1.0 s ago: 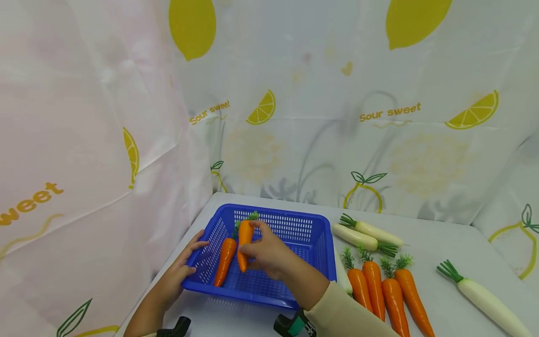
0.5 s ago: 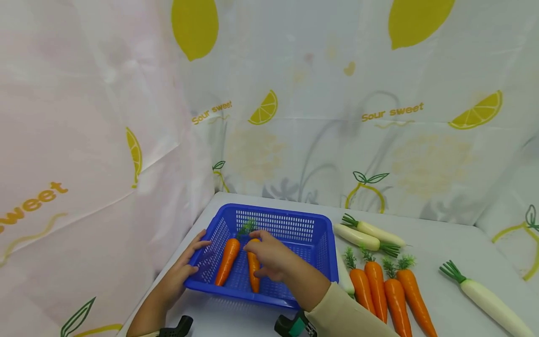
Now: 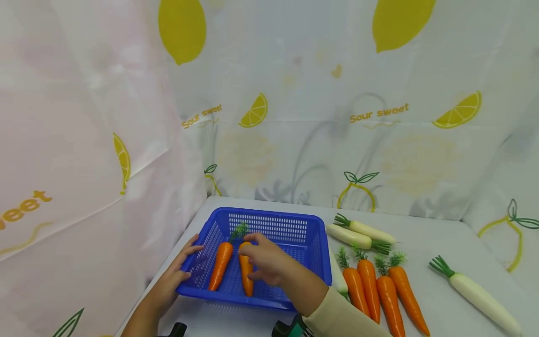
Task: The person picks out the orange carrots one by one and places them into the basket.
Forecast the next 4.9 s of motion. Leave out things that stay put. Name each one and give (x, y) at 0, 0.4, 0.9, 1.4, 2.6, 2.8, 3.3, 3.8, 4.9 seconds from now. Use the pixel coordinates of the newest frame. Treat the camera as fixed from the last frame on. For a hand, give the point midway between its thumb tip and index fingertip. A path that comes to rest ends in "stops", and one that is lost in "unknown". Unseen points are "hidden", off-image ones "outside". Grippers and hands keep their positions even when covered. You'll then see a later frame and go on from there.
right hand: (235, 246) (240, 249) (249, 247) (264, 242) (292, 247) (299, 250) (316, 252) (331, 253) (345, 268)

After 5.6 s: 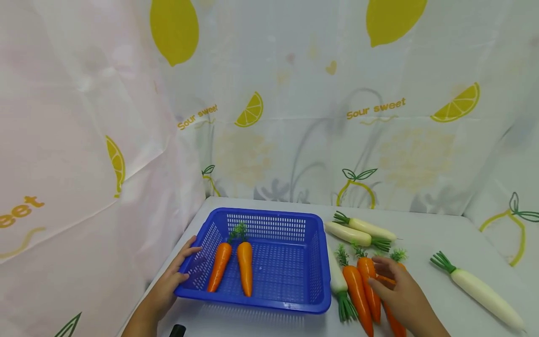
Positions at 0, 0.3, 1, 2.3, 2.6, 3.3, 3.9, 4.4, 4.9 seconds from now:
orange carrot: (399, 268) (399, 268) (399, 268) (407, 292) (407, 291) (404, 289) (398, 284) (390, 282) (378, 283)
right hand: (365, 268) (375, 270) (390, 280) (401, 284) (404, 283) (403, 277) (398, 270) (392, 267) (383, 267)

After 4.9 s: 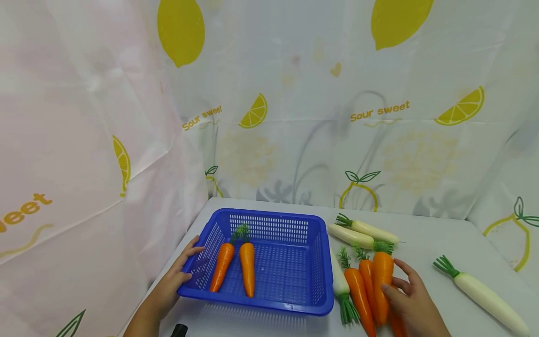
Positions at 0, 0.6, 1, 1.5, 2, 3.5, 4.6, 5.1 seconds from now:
orange carrot: (382, 286) (365, 284) (358, 278) (344, 278) (334, 275) (305, 260) (275, 250) (265, 254)
right hand: (385, 270) (367, 269) (360, 263) (345, 261) (333, 258) (304, 244) (270, 234) (262, 240)

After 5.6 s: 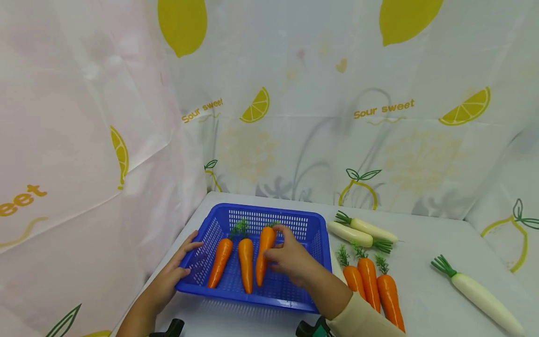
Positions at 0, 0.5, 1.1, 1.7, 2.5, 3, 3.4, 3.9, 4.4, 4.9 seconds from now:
orange carrot: (264, 254) (260, 265) stops
dark orange carrot: (391, 303) (391, 303) (391, 303) (391, 303) (391, 303) (391, 303) (391, 303) (391, 303) (391, 303) (400, 313)
right hand: (264, 241) (264, 245) (273, 242) (295, 241) (330, 245) (347, 254) (363, 262) (381, 267) (382, 281) (377, 284)

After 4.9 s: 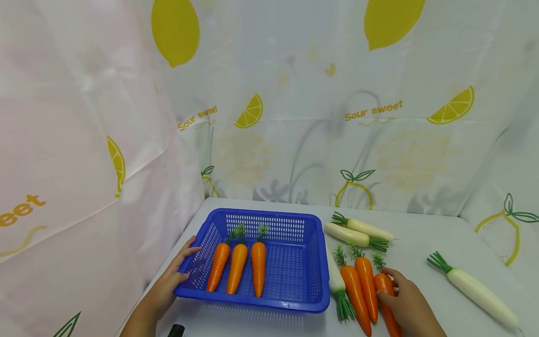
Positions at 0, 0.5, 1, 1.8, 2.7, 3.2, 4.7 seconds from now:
dark orange carrot: (387, 301) (387, 302) (386, 298) (376, 294) (360, 287) (350, 278) (301, 261)
right hand: (374, 282) (374, 282) (377, 275) (373, 269) (362, 260) (352, 250) (302, 238)

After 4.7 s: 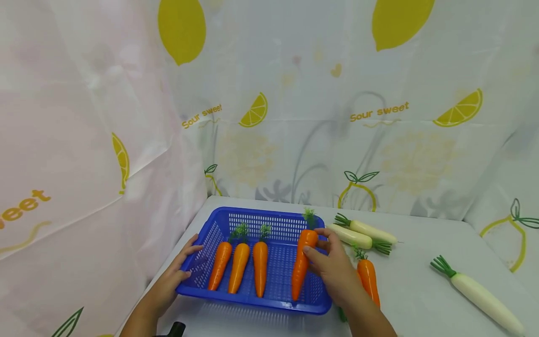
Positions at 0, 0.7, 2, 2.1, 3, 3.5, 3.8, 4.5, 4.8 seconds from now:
dark orange carrot: (303, 262) (291, 259) (270, 270) stops
right hand: (305, 239) (291, 236) (278, 246) (278, 246) (280, 240) (290, 241) (300, 243) (323, 245) (333, 247)

